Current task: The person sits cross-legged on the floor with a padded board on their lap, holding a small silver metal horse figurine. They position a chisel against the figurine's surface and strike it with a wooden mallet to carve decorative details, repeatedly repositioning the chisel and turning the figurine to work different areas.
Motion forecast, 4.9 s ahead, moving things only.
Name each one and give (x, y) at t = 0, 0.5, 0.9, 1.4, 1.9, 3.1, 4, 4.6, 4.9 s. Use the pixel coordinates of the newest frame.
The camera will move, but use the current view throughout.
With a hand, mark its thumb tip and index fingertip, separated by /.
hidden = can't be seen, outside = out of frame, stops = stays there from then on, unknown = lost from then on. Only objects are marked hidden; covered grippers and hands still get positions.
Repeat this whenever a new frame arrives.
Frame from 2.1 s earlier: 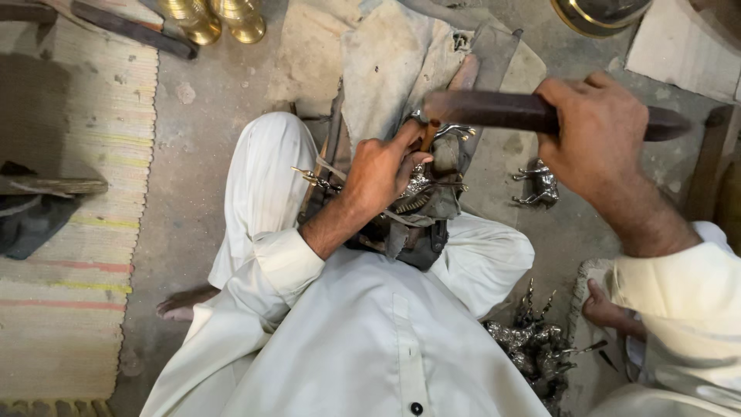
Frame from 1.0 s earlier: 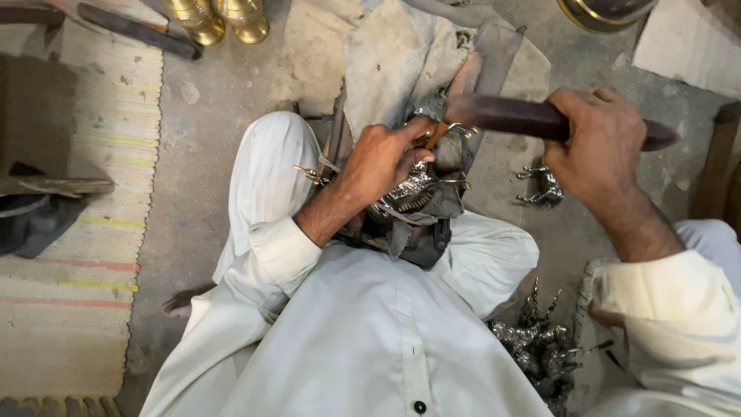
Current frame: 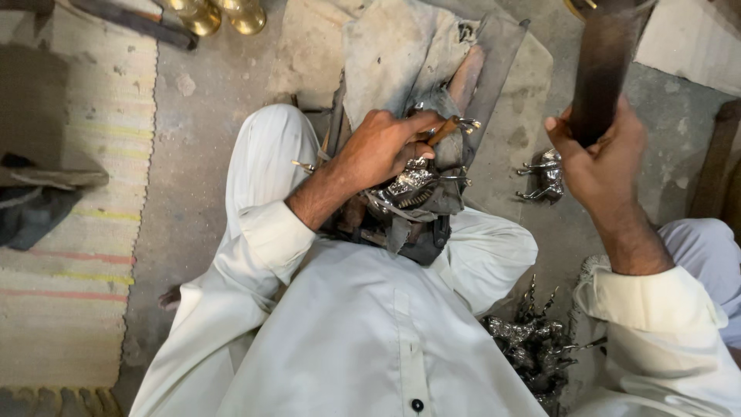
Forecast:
dark wooden mallet stick: (602, 75) (566, 134) (589, 109) (561, 145) (568, 150) (617, 114) (563, 152) (561, 152) (553, 138)
small orange-brown chisel: (439, 134) (440, 134) (443, 135) (445, 138) (445, 138) (442, 131) (443, 133) (445, 115) (447, 123)
left hand: (434, 152)/(440, 121) (435, 150)/(443, 121) (431, 151)/(445, 125) (435, 153)/(450, 125) (436, 155)/(451, 132) (434, 150)/(443, 124) (436, 150)/(449, 125) (441, 134)/(450, 102) (440, 143)/(449, 111)
right hand: (550, 125)/(573, 115) (559, 144)/(562, 131) (558, 136)/(579, 130) (560, 153)/(568, 140) (575, 163)/(572, 146) (557, 136)/(571, 137) (564, 167)/(565, 140) (566, 173)/(571, 147) (544, 149)/(562, 141)

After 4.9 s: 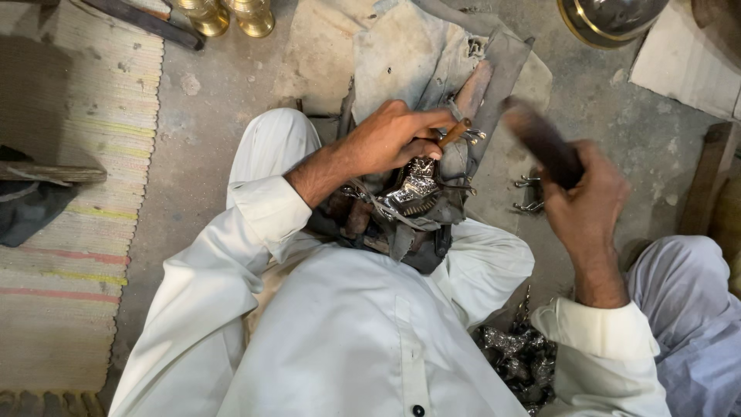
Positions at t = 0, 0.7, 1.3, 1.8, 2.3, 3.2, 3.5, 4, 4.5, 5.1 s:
dark wooden mallet stick: (553, 154) (581, 135) (571, 181) (531, 156) (574, 144) (562, 150) (600, 129) (597, 135) (552, 173) (571, 141)
left hand: (445, 154)/(454, 123) (444, 160)/(454, 130) (441, 149)/(450, 125) (451, 152)/(462, 118) (449, 150)/(463, 116) (446, 153)/(459, 125) (448, 153)/(459, 129) (450, 157)/(473, 124) (448, 160)/(462, 134) (437, 146)/(448, 114)
right hand: (545, 164)/(562, 157) (570, 156)/(588, 147) (560, 195)/(559, 168) (518, 184)/(540, 169) (566, 159)/(575, 129) (565, 165)/(576, 149) (569, 158)/(591, 143) (558, 168)/(581, 151) (553, 187)/(564, 170) (555, 157)/(577, 148)

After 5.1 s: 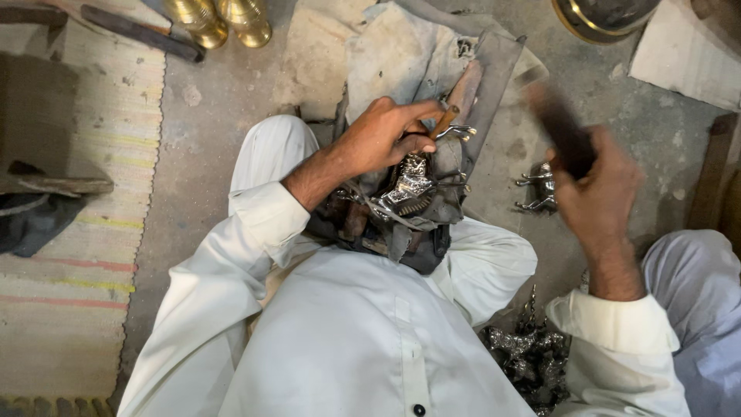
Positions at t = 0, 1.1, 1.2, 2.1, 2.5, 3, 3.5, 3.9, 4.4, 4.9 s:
dark wooden mallet stick: (567, 137) (565, 150) (576, 124) (580, 144) (583, 107) (524, 206) (460, 266) (490, 229) (558, 158) (547, 163)
small orange-brown chisel: (442, 124) (445, 131) (447, 130) (443, 128) (445, 128) (363, 107) (394, 103) (458, 120) (466, 130) (468, 131)
left hand: (433, 146)/(443, 115) (435, 152)/(448, 125) (435, 151)/(448, 123) (437, 151)/(446, 119) (436, 149)/(446, 120) (372, 130)/(371, 109) (401, 128)/(402, 101) (446, 147)/(460, 121) (450, 156)/(466, 127) (447, 156)/(462, 132)
right hand: (553, 154)/(574, 143) (569, 172)/(573, 138) (574, 151)/(587, 136) (572, 159)/(571, 131) (569, 129)/(595, 121) (494, 211)/(502, 202) (435, 233)/(435, 224) (472, 219)/(471, 207) (515, 179)/(538, 164) (532, 185)/(550, 170)

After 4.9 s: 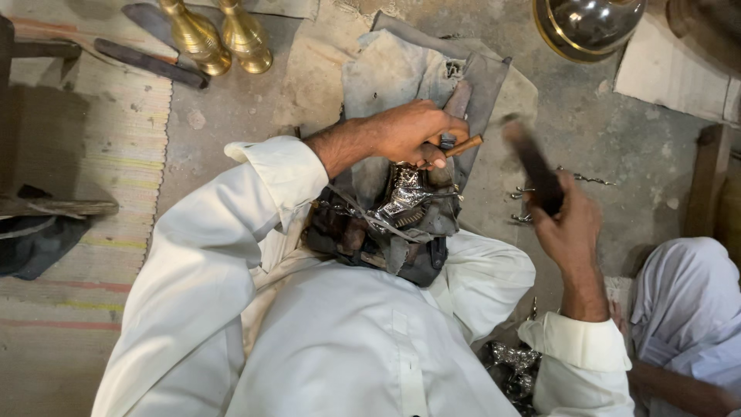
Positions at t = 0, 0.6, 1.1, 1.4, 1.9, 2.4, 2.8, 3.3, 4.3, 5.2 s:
dark wooden mallet stick: (538, 176) (522, 184) (535, 184) (526, 191) (506, 192) (538, 93) (528, 95) (529, 119) (559, 99) (553, 112)
small orange-brown chisel: (461, 147) (459, 150) (460, 153) (460, 155) (427, 120) (426, 119) (428, 119) (414, 121) stops
left hand: (442, 171)/(455, 148) (439, 170)/(461, 148) (438, 175)/(466, 147) (437, 173)/(469, 152) (426, 147)/(427, 119) (425, 144)/(426, 109) (425, 144)/(426, 115) (418, 144)/(416, 111) stops
right hand: (526, 197)/(542, 183) (520, 204)/(541, 185) (518, 208)/(538, 185) (523, 212)/(543, 193) (494, 219)/(502, 200) (514, 133)/(535, 106) (530, 127)/(530, 91) (518, 135)/(519, 108) (540, 107)/(529, 75) (538, 119)/(534, 87)

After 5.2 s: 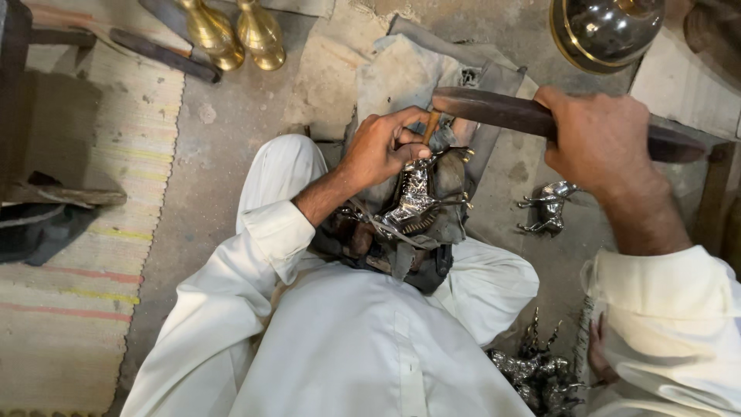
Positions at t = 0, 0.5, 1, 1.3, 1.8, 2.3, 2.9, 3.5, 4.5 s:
dark wooden mallet stick: (567, 124) (566, 127) (561, 132) (548, 147) (468, 302) hidden hidden (451, 287) (451, 287)
small orange-brown chisel: (430, 129) (431, 132) (430, 133) (427, 133) (299, 137) (298, 136) (298, 133) (372, 240) (377, 250)
grey cloth strap: (380, 226) (380, 226) (380, 226) (380, 226) (351, 206) (368, 214) (358, 200) (385, 211) (409, 251)
left hand: (426, 153)/(431, 118) (427, 155)/(435, 118) (424, 156)/(434, 123) (425, 148)/(432, 118) (311, 144)/(314, 132) (366, 177)/(357, 159) (315, 140)/(322, 116) (379, 253)/(376, 247) (382, 272)/(378, 256)
right hand: (552, 130)/(549, 98) (554, 139)/(555, 108) (554, 141)/(554, 110) (543, 165)/(552, 141) (449, 290)/(464, 271) (463, 195)/(459, 191) (408, 246)/(427, 232) (453, 216)/(454, 216) (420, 264)/(436, 234)

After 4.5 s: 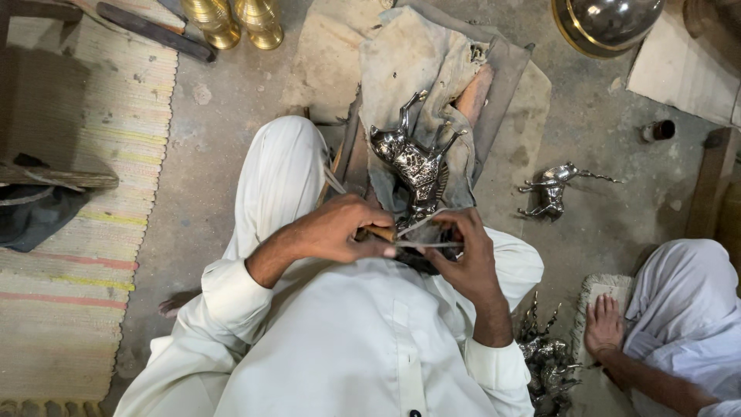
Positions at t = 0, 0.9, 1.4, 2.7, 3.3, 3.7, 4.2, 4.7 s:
small orange-brown chisel: (380, 233) (375, 112) (319, 97) hidden hidden hidden hidden (298, 112)
grey cloth strap: (411, 235) (432, 135) (393, 124) (411, 127) (410, 124) (409, 122) (410, 121) (416, 127)
left hand: (385, 254)/(381, 238) (408, 114)/(383, 119) (353, 109)/(344, 93) (355, 117)/(355, 115) (348, 125)/(355, 114) (351, 120)/(356, 116) (348, 120)/(354, 109) (313, 117)/(308, 103)
right hand: (423, 248)/(439, 217) (462, 152)/(479, 136) (444, 153)/(446, 122) (441, 144)/(451, 104) (442, 141)/(450, 99) (442, 141)/(450, 99) (444, 145)/(456, 106) (453, 187)/(459, 165)

